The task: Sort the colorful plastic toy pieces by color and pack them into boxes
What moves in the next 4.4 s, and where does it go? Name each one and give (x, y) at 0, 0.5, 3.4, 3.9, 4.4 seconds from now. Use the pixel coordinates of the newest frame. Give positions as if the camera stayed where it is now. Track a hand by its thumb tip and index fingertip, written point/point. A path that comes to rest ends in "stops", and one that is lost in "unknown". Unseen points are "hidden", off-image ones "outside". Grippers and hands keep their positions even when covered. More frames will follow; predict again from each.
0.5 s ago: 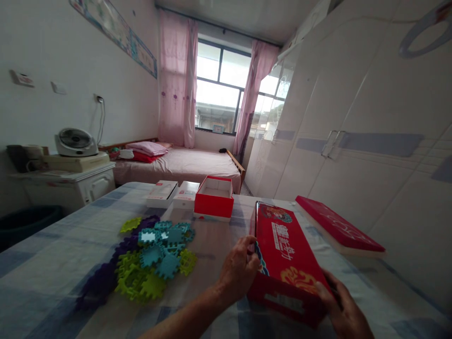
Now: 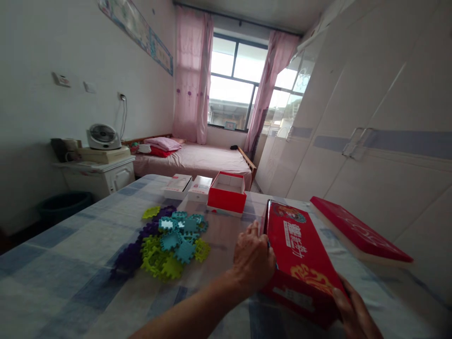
red shoebox with hinged lid: (297, 259) (298, 257) (281, 269) (273, 255) (266, 243)
left hand: (272, 249)/(271, 239) (269, 252)/(273, 236) (276, 305)/(265, 282) (280, 323)/(275, 267) (192, 210)/(195, 197)
right hand: (336, 286)/(335, 272) (330, 278)/(335, 262) unknown

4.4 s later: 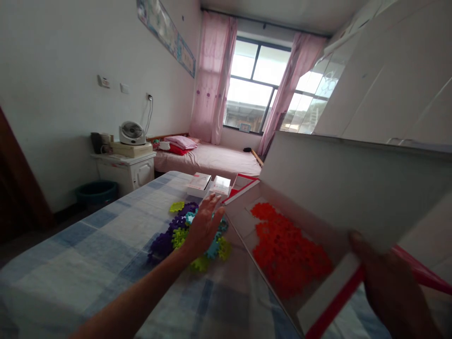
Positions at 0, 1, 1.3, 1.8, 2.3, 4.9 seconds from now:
red shoebox with hinged lid: (297, 250) (224, 200) (227, 206) (233, 203) (240, 200) (292, 205)
left hand: (223, 209)/(224, 197) (191, 208)/(194, 201) (188, 208)/(190, 201) stops
right hand: (350, 242)/(339, 246) (221, 166)/(228, 167) (217, 174)/(220, 176) (224, 176)/(225, 177) (244, 180)/(239, 181) (382, 253)/(411, 253)

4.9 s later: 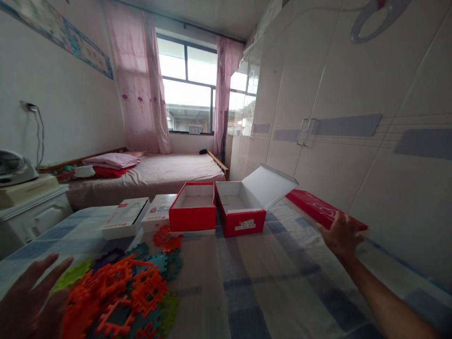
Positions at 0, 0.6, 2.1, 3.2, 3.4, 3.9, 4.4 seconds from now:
flat red box lid: (321, 208) (329, 211) (290, 226) stops
shallow beige box tray: (311, 217) (311, 217) (333, 218) hidden hidden hidden hidden
right hand: (322, 220)/(338, 211) (336, 226)/(339, 216) (331, 228)/(335, 229) unknown

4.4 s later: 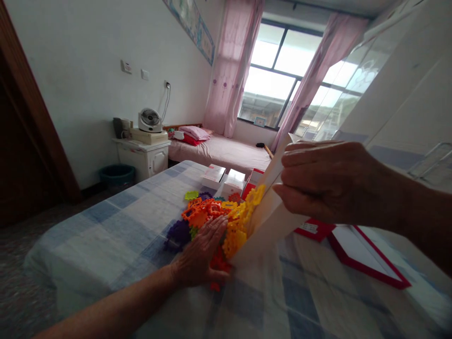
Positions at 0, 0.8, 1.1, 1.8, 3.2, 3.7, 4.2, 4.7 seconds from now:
shallow beige box tray: (267, 207) (273, 198) (300, 200) outside (383, 253) stops
pile of colorful plastic toy pieces: (208, 224) (208, 224) (208, 224) (208, 224) (208, 224) (218, 237) (232, 244) (232, 243)
left hand: (231, 282)/(228, 223) (232, 265)/(232, 223) (225, 250)/(233, 226) (217, 247)/(226, 226) (192, 206)/(191, 197) (210, 212)/(202, 202) (239, 218)/(235, 206) (218, 328)/(246, 272)
right hand: (281, 186)/(319, 198) (279, 200)/(313, 205) (362, 191)/(389, 212) outside (325, 254)/(320, 249) (303, 257)/(300, 250) (302, 258)/(299, 251) (297, 261)/(295, 247)

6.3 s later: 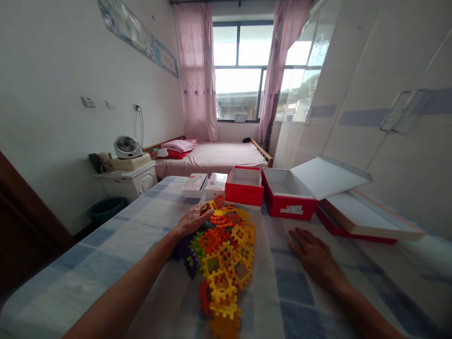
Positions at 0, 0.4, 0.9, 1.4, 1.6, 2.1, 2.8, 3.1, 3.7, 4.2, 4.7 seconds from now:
pile of colorful plastic toy pieces: (220, 247) (231, 253) (233, 251) (232, 251) (232, 250) (237, 249) (237, 249) (237, 249) (237, 249) (236, 257) (239, 258)
left hand: (214, 211)/(210, 205) (247, 226)/(245, 211) (226, 199)/(224, 198) (231, 210)/(228, 207) (236, 215)/(234, 215) (240, 191)/(244, 185) (254, 189)/(258, 182) (286, 202)/(294, 197) (266, 198)/(271, 187) (257, 231)/(254, 214) (252, 325)/(272, 261)

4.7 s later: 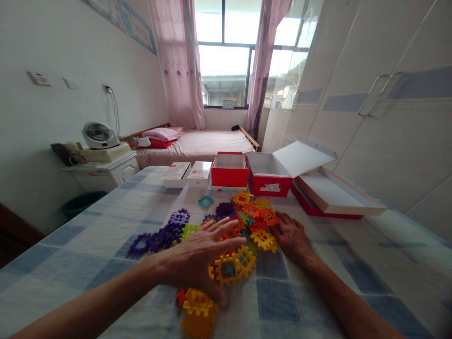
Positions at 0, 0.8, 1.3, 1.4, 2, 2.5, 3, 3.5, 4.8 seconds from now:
pile of colorful plastic toy pieces: (219, 243) (229, 238) (228, 240) (230, 240) (237, 240) (238, 238) (243, 240) stops
left hand: (225, 305)/(247, 243) (238, 247)/(236, 204) (197, 227)/(186, 211) (205, 224)/(195, 206) (266, 221)/(271, 208) (221, 202)/(216, 197) (267, 225)/(269, 207) (211, 289)/(223, 237) (221, 247)/(223, 222)
right hand: (273, 225)/(270, 218) (273, 225)/(269, 219) (274, 226)/(269, 221) (274, 227)/(269, 222) (273, 228)/(267, 222) (274, 229)/(266, 224) (273, 230)/(267, 221) (290, 227)/(290, 231) (253, 220)/(252, 208)

